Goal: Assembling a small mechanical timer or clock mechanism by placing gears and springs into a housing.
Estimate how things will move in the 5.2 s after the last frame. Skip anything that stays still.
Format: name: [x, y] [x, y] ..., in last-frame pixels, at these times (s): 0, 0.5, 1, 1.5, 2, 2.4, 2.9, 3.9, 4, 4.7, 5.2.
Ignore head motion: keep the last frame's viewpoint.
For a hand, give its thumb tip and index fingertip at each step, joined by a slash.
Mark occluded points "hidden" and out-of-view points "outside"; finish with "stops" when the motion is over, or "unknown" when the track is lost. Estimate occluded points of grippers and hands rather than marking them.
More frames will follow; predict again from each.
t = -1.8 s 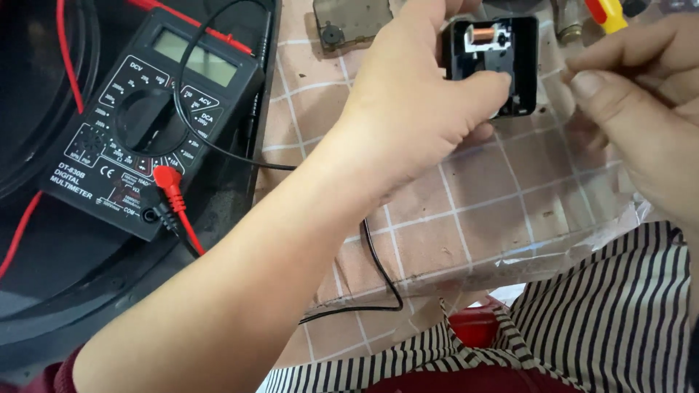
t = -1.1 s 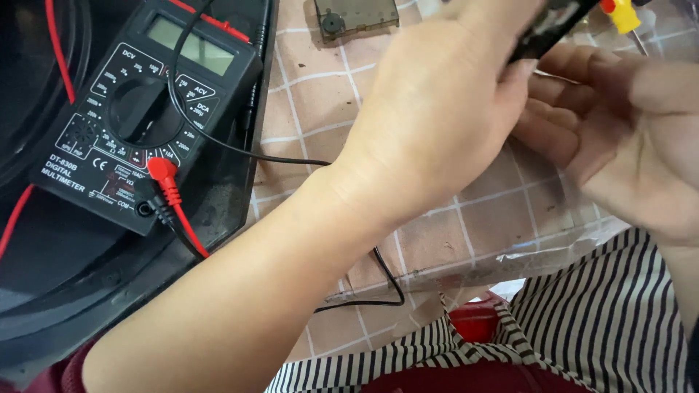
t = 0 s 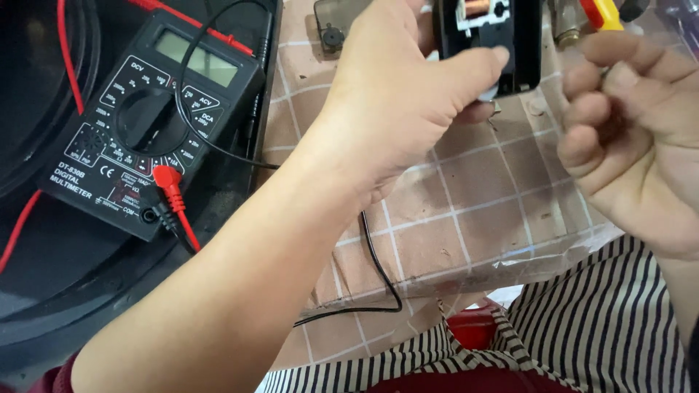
black clock movement housing with copper coil: [491, 42] [510, 65] [517, 71] [533, 78] [534, 86] [535, 87] [537, 86] [529, 95] [528, 95] [514, 102] [461, 42]
small dark rotor gear: [606, 74] [646, 37] [647, 50] [614, 53] [575, 66] [567, 70] [567, 67] hidden hidden hidden hidden
small white plastic gear: hidden [500, 119] [506, 124] hidden hidden hidden hidden hidden hidden [511, 149] [461, 75]
left hand: [498, 56]/[495, 32] [508, 86]/[509, 0] [513, 90]/[521, 2] [528, 100]/[536, 47] [526, 112]/[537, 83] [527, 114]/[543, 76] [532, 113]/[540, 89] [534, 115]/[536, 18] [530, 116]/[535, 17] [521, 120]/[530, 52] [455, 48]/outside
right hand: [611, 74]/[590, 49] [646, 52]/[636, 16] [646, 65]/[646, 36] [621, 56]/[616, 52] [579, 70]/[592, 52] [570, 72]/[590, 53] [572, 79]/[591, 60] [574, 66]/[591, 59] [567, 67]/[586, 61] [550, 71]/[568, 72] [623, 61]/[618, 52]

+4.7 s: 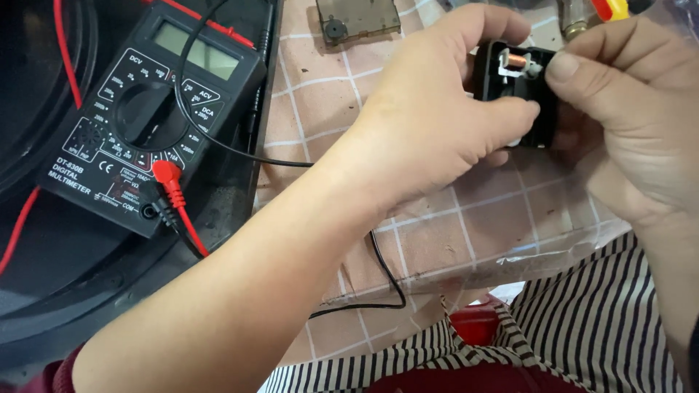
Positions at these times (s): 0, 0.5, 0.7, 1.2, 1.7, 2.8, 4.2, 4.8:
black clock movement housing with copper coil: [517, 94] [463, 33] [463, 35] [473, 35] [474, 34] [523, 51] [564, 55] [529, 54]
small white plastic gear: [513, 142] [462, 66] [462, 62] [462, 54] [471, 64] hidden [548, 95] [524, 100]
left hand: [524, 112]/[533, 42] [456, 38]/outside [458, 31]/outside [462, 5]/outside [453, 38]/[463, 9] [521, 75]/[533, 51] [550, 53]/[550, 6] [531, 64]/[525, 2]
right hand: [553, 63]/[572, 64] [627, 53]/[623, 44] [583, 80]/[582, 60] [567, 99]/[567, 80] [553, 110]/[551, 82] [564, 23]/[556, 16] [664, 21]/[648, 52] [630, 33]/[624, 54]

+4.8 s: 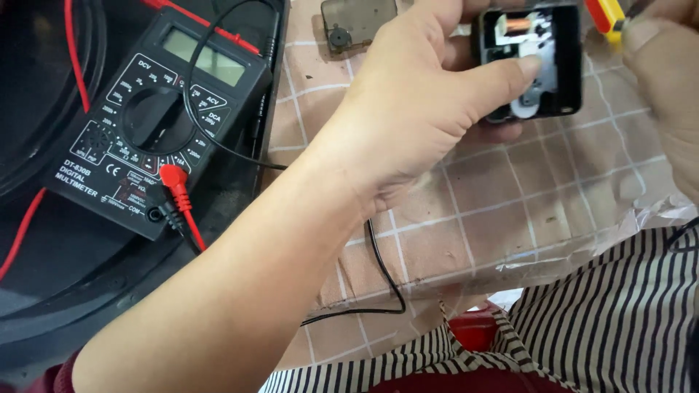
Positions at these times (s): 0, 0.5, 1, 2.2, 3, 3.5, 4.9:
black clock movement housing with copper coil: [530, 61] [508, 55] [501, 56] [502, 62] [513, 66] [514, 81] [515, 83]
small white plastic gear: [524, 106] [515, 88] hidden hidden [548, 121] stops
left hand: [532, 71]/[527, 12] [498, 36]/[515, 13] [491, 15]/[504, 38] [499, 23]/[509, 49] [515, 37]/[519, 5] [512, 53]/[519, 25] [518, 52]/[523, 13]
right hand: [627, 42]/[621, 62] [583, 87]/[587, 71] [512, 56]/[533, 55] [526, 60]/[533, 72] [530, 75]/[556, 50] [541, 98]/[557, 97] [548, 62]/[557, 54]

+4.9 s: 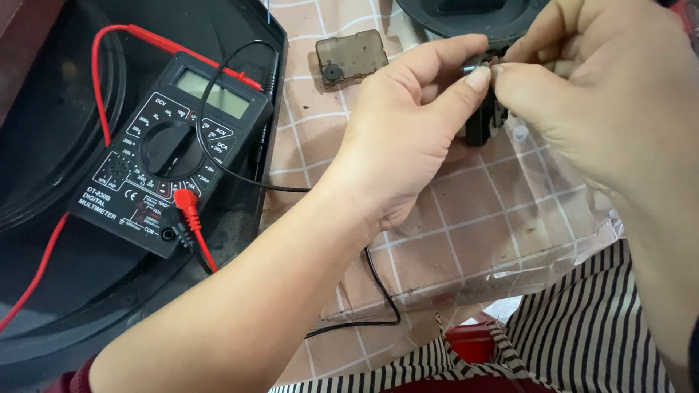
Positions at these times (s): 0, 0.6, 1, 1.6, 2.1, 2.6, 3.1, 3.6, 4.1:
black clock movement housing with copper coil: [485, 100] [486, 91] [491, 86] [491, 89] [494, 84] [497, 84] [497, 83] [498, 72] [498, 68]
left hand: [483, 74]/[488, 41] [482, 71]/[487, 37] [483, 69]/[486, 28] [485, 70]/[492, 26] [489, 63]/[497, 23] [491, 61]/[501, 24] [488, 57]/[499, 21] [482, 45]/[495, 12] [483, 44]/[493, 10]
right hand: [513, 82]/[519, 75] [522, 74]/[524, 77] [508, 70]/[534, 37] [504, 79]/[537, 35] [510, 72]/[539, 29] [508, 68]/[520, 62] [514, 63]/[546, 75] [516, 71]/[544, 37] [501, 73]/[534, 46]

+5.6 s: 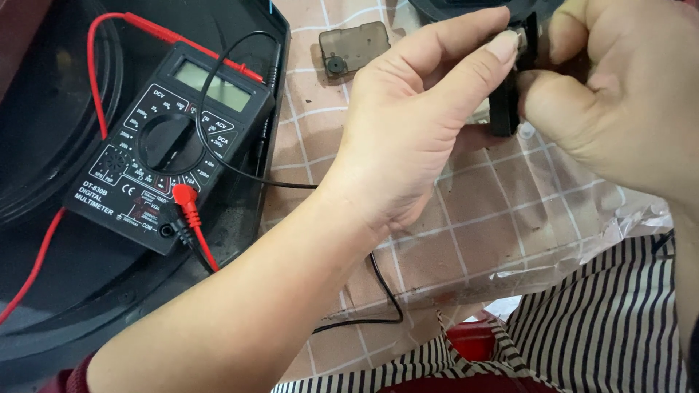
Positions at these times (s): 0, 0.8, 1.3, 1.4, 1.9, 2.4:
black clock movement housing with copper coil: [511, 76] [508, 75] [505, 79] [512, 81] [513, 96] [523, 103]
left hand: [506, 49]/[507, 13] [491, 37]/[503, 25] [482, 41]/[483, 46] [487, 41]/[491, 36] [492, 48]/[521, 55] [511, 53]/[535, 49]
right hand: [520, 78]/[566, 80] [519, 65]/[541, 66] [537, 55]/[543, 37] [531, 57]/[535, 35] [597, 56]/[567, 82] [516, 59]/[474, 63]

